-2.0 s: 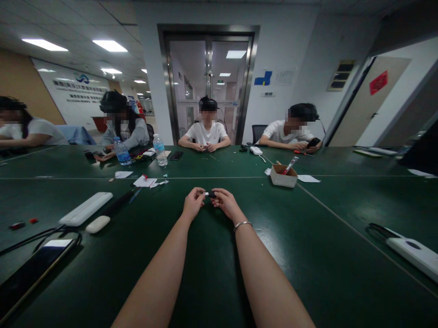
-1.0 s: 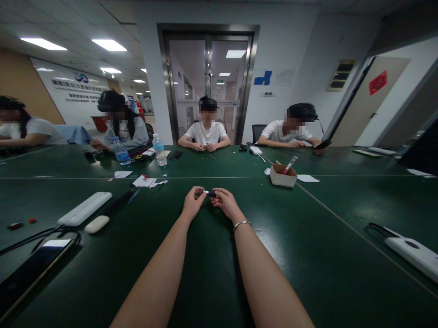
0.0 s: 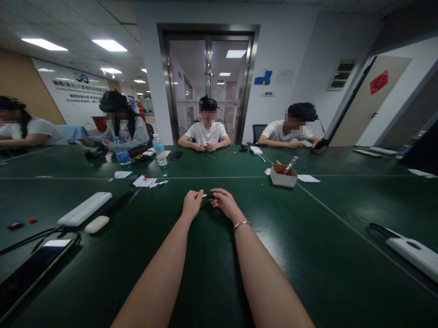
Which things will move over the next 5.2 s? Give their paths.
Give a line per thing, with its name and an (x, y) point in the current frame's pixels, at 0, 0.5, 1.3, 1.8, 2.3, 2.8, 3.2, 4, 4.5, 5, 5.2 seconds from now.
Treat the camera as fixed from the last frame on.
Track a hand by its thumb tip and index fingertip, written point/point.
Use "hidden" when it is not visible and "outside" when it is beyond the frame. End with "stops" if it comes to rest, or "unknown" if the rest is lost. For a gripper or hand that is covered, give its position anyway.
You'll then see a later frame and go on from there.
left hand: (215, 192)/(214, 203) (214, 193)/(214, 204) (214, 193)/(214, 204) (214, 193)/(214, 204) (217, 195)/(216, 199) (216, 195)/(216, 195) stops

